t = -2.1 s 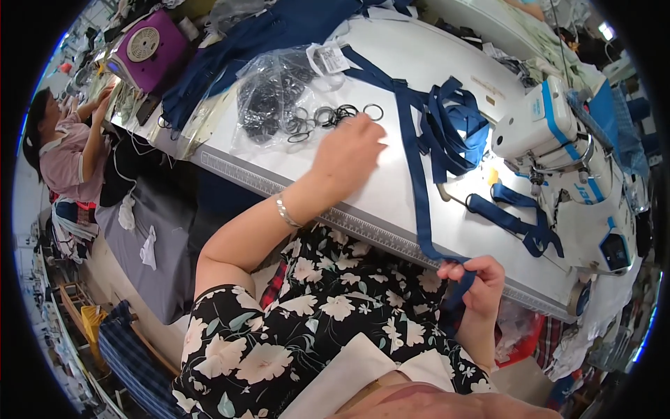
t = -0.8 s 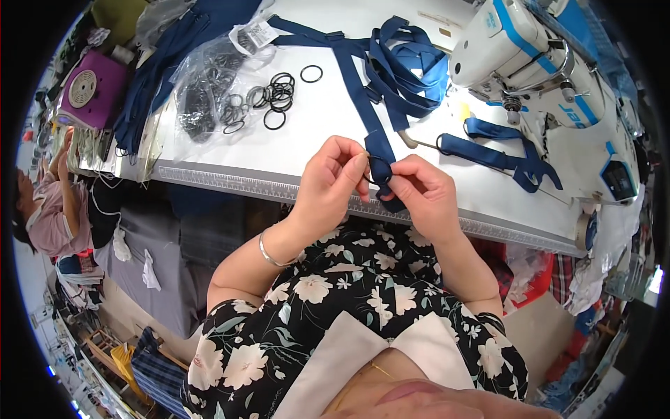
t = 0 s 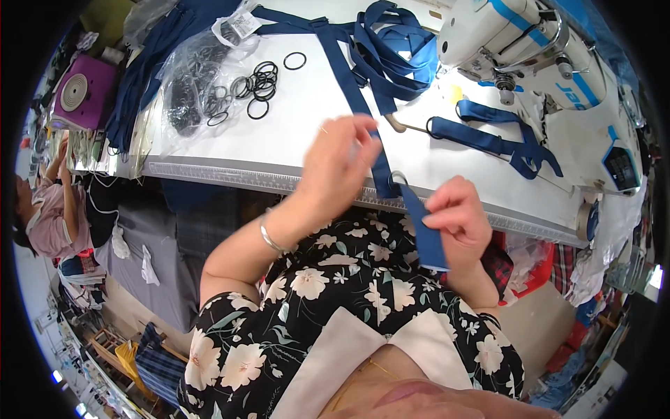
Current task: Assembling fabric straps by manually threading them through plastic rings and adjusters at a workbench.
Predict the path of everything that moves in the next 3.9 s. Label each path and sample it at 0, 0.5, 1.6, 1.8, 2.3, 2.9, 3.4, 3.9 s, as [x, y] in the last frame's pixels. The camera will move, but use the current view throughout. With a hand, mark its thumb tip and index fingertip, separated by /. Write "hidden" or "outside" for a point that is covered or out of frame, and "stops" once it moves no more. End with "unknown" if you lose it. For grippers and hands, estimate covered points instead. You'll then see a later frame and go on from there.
navy fabric strap with adjuster: [375, 152] [379, 157] [403, 199] [403, 184] [415, 197] [422, 205] [419, 208] [455, 207]
left hand: [371, 142]/[370, 129] [317, 30]/[308, 22] [399, 170]/[393, 158] [396, 164]/[388, 148] [397, 184]/[395, 168] [401, 193]/[400, 175] [404, 194]/[401, 180] [415, 218]/[421, 199]
right hand: [428, 218]/[427, 221] [443, 258]/[444, 265] [401, 206]/[402, 202] [399, 201]/[403, 203] [414, 193]/[420, 199] [420, 190]/[429, 191] [419, 196]/[426, 182] [477, 161]/[464, 156]

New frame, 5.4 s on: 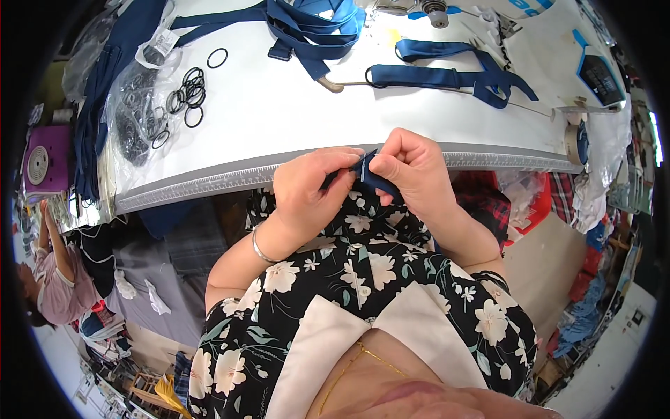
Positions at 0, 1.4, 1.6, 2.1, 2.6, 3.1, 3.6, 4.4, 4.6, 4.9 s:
navy fabric strap with adjuster: [371, 175] [440, 101] [436, 83] stops
navy fabric strap with adjuster: hidden hidden hidden [256, 69] [301, 118] [287, 101] [283, 100] [274, 93] [276, 101] [383, 132]
black plastic ring: hidden [335, 139] [375, 95] stops
black plastic ring: [217, 58] [217, 58] [217, 58] [217, 58] [217, 58] [251, 83] [286, 154] [337, 159] [361, 174] [352, 133]
left hand: [350, 169]/[351, 158] [350, 150]/[346, 134] [317, 76]/[316, 56] [308, 97]/[316, 86] [279, 107]/[282, 94] [265, 114]/[256, 96] [290, 172]/[283, 166] [320, 155]/[313, 151] [355, 183]/[349, 141] [324, 160]/[316, 152]
right hand: [371, 159]/[383, 167] [562, 90]/[548, 88] [555, 96]/[557, 92] [363, 118]/[352, 72] [407, 187]/[393, 182] [389, 170]/[374, 161] [357, 130]/[353, 122] [337, 179]/[337, 168] [369, 179]/[378, 169] [562, 133]/[558, 121]

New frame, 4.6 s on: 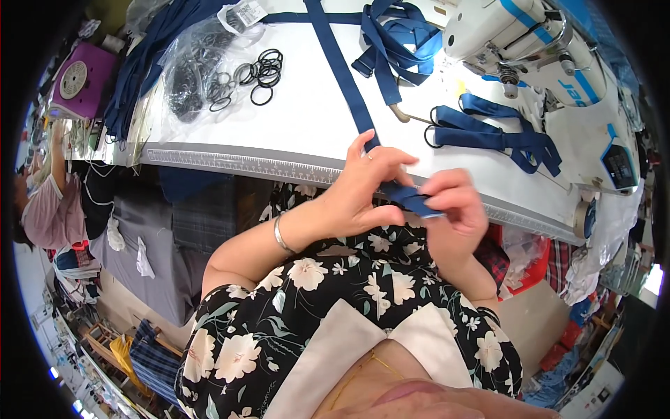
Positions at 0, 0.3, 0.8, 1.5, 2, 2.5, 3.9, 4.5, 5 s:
navy fabric strap with adjuster: [359, 113] [438, 171] [432, 146] [407, 206] [413, 190] [423, 196] [441, 206] [421, 208] [434, 209]
black plastic ring: [415, 201] [411, 163] [423, 142] [403, 150] hidden hidden hidden hidden hidden
left hand: [404, 208]/[409, 170] [379, 180]/[374, 171] [301, 121]/[299, 123] [382, 147]/[394, 140] [406, 177]/[408, 173] [409, 187]/[412, 181] [391, 188]/[395, 179] [391, 195]/[406, 188] [406, 219]/[416, 210]
right hand: [421, 207]/[433, 201] [578, 206]/[577, 196] [589, 216]/[583, 208] [467, 234]/[463, 219] [414, 195]/[424, 196] [434, 187]/[439, 179] [530, 205]/[517, 201] [424, 190]/[422, 203] [486, 162]/[466, 159]

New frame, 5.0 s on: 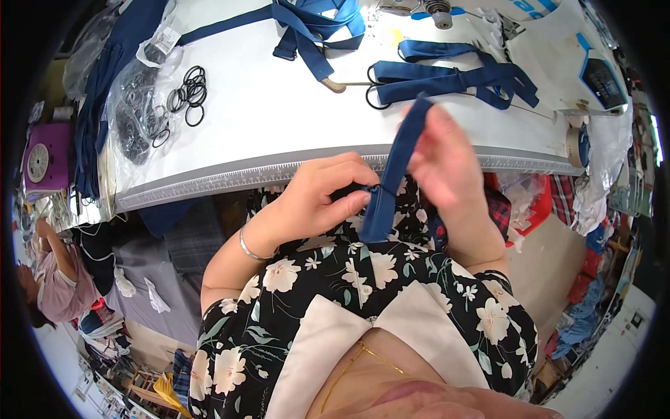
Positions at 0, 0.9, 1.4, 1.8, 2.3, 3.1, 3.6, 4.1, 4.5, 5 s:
navy fabric strap with adjuster: [392, 178] [432, 85] stops
navy fabric strap with adjuster: [239, 21] [256, 18] [265, 101] [288, 141] [265, 117] [247, 115] [287, 100] [386, 154] [407, 132] [365, 124]
black plastic ring: [194, 115] [194, 115] [194, 115] [194, 115] [269, 151] [315, 161] [337, 168] [316, 149] [302, 136] [310, 115]
left hand: [365, 196]/[372, 184] [306, 58]/[313, 49] [299, 150]/[306, 139] [265, 116]/[261, 101] [283, 181]/[268, 161] [299, 159]/[291, 165] [336, 159]/[325, 148] [332, 169]/[325, 160] [288, 164]/[264, 156] [216, 115]/[228, 117]
right hand: [442, 109]/[419, 111] [477, 99]/[484, 93] [347, 165]/[328, 133] [417, 205]/[408, 211] [377, 171]/[359, 169] [327, 185]/[321, 146] [360, 182]/[368, 171] [570, 147]/[563, 135] [579, 149]/[572, 140] [572, 149]/[567, 133]

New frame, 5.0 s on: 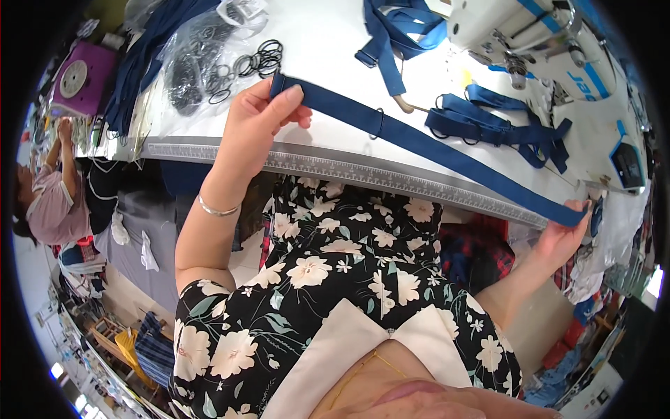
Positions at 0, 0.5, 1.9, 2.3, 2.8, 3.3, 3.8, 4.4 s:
navy fabric strap with adjuster: [429, 148] [407, 170] [408, 162] [405, 214] [411, 188] [413, 193] [423, 195] [485, 193]
black plastic ring: [377, 124] [347, 124] [387, 153] hidden hidden hidden hidden hidden
left hand: [293, 92]/[303, 99] [273, 75]/[293, 73] [253, 90]/[262, 80] [374, 141]/[394, 125] [413, 173]/[409, 161] [404, 179]/[402, 176] [414, 186]/[414, 184] [417, 221]/[417, 216]
right hand: [587, 216]/[585, 201] [570, 252]/[577, 247] [583, 253]/[585, 253] [497, 252]/[486, 251] [419, 197]/[421, 189] [421, 191]/[430, 192] [440, 186]/[445, 178] [613, 163]/[607, 156]

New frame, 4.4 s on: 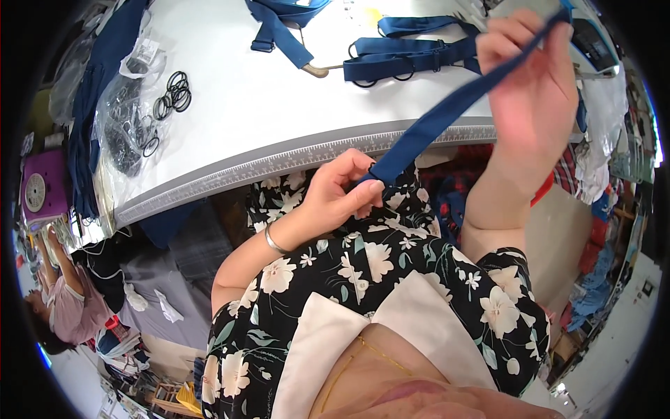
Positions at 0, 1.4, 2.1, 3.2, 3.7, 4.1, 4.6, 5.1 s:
navy fabric strap with adjuster: [429, 126] [385, 157] [456, 78] stops
navy fabric strap with adjuster: hidden hidden [284, 42] [288, 82] [280, 82] [276, 76] [287, 70] [357, 56]
black plastic ring: hidden hidden hidden hidden [294, 133] [320, 125] [376, 114] [504, 99]
left hand: [374, 182]/[374, 177] [364, 177]/[367, 165] [284, 59]/[283, 42] [179, 102]/[174, 95] [268, 129]/[270, 135] [301, 121]/[297, 129] [319, 124]/[321, 96] [222, 59]/[235, 46]
right hand: [567, 36]/[556, 30] [424, 81]/[407, 84] [533, 72]/[537, 66] [332, 126]/[323, 119] [327, 125]/[319, 120] [324, 149]/[320, 134] [390, 115]/[390, 102] [599, 148]/[598, 135]

